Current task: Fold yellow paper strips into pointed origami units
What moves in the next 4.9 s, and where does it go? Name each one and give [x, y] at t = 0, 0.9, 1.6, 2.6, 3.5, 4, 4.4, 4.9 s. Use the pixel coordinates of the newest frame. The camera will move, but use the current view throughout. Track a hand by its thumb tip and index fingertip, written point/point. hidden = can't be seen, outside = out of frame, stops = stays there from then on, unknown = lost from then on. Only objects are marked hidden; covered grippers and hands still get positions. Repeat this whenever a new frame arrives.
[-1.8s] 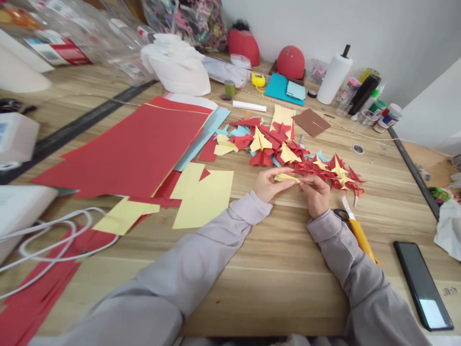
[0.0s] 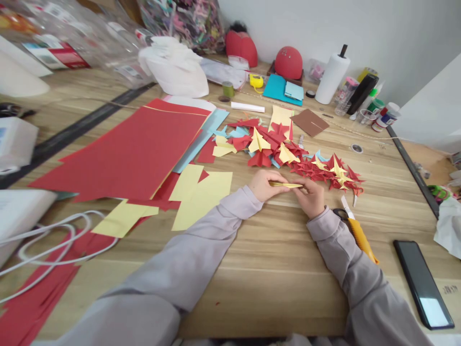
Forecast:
left hand: [292, 190]/[290, 185] [290, 186]/[286, 187] [288, 186]/[284, 188] [285, 185]/[284, 185] stops

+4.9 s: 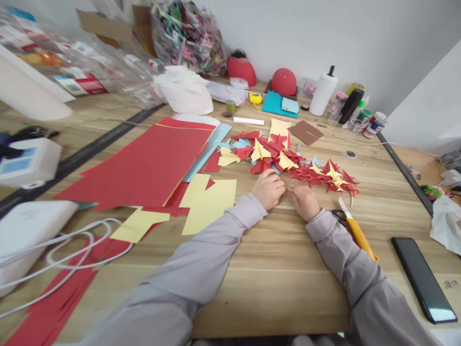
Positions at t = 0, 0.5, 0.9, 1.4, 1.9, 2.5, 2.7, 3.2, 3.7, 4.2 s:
folded yellow paper strip: [287, 189] [285, 188] [286, 189] [286, 192] [281, 193] [278, 192] [277, 193] [279, 190] [281, 186] [283, 189]
left hand: [284, 188]/[284, 192] [286, 192]/[285, 187] [286, 190]/[283, 189] [287, 191]/[283, 193] [287, 195]/[286, 194] [286, 192]/[284, 190] [286, 193]/[283, 191] [286, 190]/[283, 188] [279, 181]/[284, 181] [288, 191]/[282, 188]

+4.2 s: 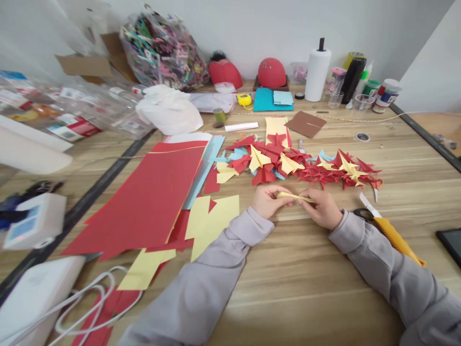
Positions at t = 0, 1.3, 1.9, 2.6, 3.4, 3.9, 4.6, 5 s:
left hand: [298, 200]/[292, 195] [286, 184]/[293, 194] [297, 202]/[294, 199] [297, 203]/[296, 190] [299, 204]/[295, 191] [297, 200]/[292, 192] stops

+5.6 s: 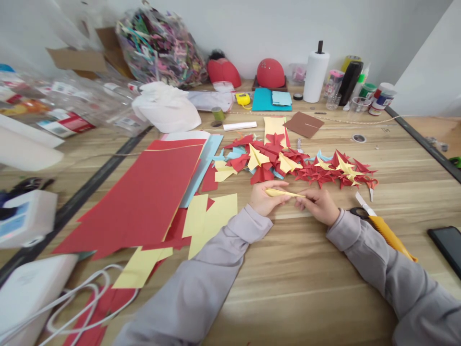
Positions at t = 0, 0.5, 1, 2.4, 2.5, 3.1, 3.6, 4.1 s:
left hand: [293, 198]/[290, 185] [293, 197]/[288, 184] [292, 195]/[287, 183] [295, 198]/[290, 187] [294, 197]/[289, 187] [292, 194]/[287, 184] [296, 200]/[292, 188] [295, 203]/[293, 194]

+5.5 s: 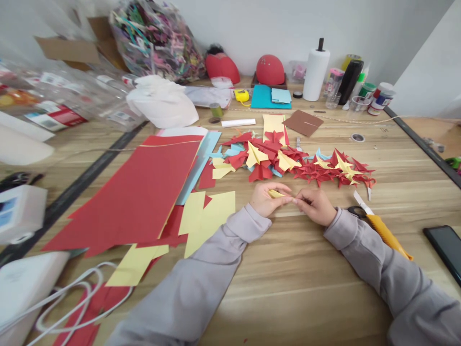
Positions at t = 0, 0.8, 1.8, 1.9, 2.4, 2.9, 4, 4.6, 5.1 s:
folded yellow paper strip: [279, 195] [281, 192] [284, 190] [284, 190] [285, 184] [287, 185] [286, 183] [284, 183] [288, 189]
left hand: [295, 199]/[291, 192] [292, 193]/[287, 184] [283, 181]/[284, 177] [282, 180]/[283, 175] [278, 174]/[279, 179] [283, 179]/[282, 176] [277, 184]/[278, 177] [287, 190]/[288, 183] [290, 187]/[285, 187]
right hand: [292, 201]/[298, 208] [295, 197]/[294, 200] [297, 194]/[298, 203] [297, 194]/[298, 202] [300, 189]/[299, 192] [301, 187]/[301, 194] [301, 189]/[302, 197] [297, 197]/[296, 184] [299, 193]/[293, 188]

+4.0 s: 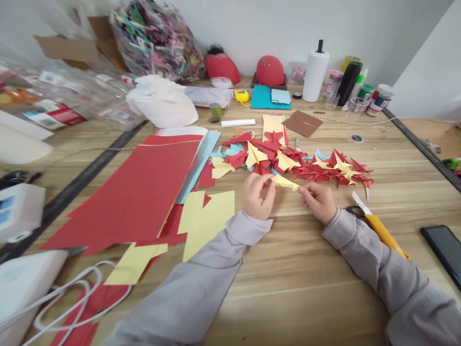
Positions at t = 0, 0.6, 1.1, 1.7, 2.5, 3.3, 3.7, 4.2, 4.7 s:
folded yellow paper strip: [285, 183] [283, 183] [287, 188] [289, 192] [286, 188] [292, 183] [286, 184] stops
left hand: [276, 183]/[277, 177] [286, 189]/[287, 183] [289, 187]/[284, 186] [292, 191]/[286, 185] [292, 193]/[289, 187] [289, 188]/[289, 169] [292, 190]/[295, 183] [289, 186]/[291, 181] [292, 189]/[291, 185]
right hand: [300, 189]/[301, 197] [296, 197]/[295, 183] [298, 193]/[292, 188] [294, 198]/[294, 191] [293, 198]/[297, 190] [298, 191]/[298, 184] [294, 196]/[295, 187] [293, 195]/[294, 191] [292, 198]/[290, 193]

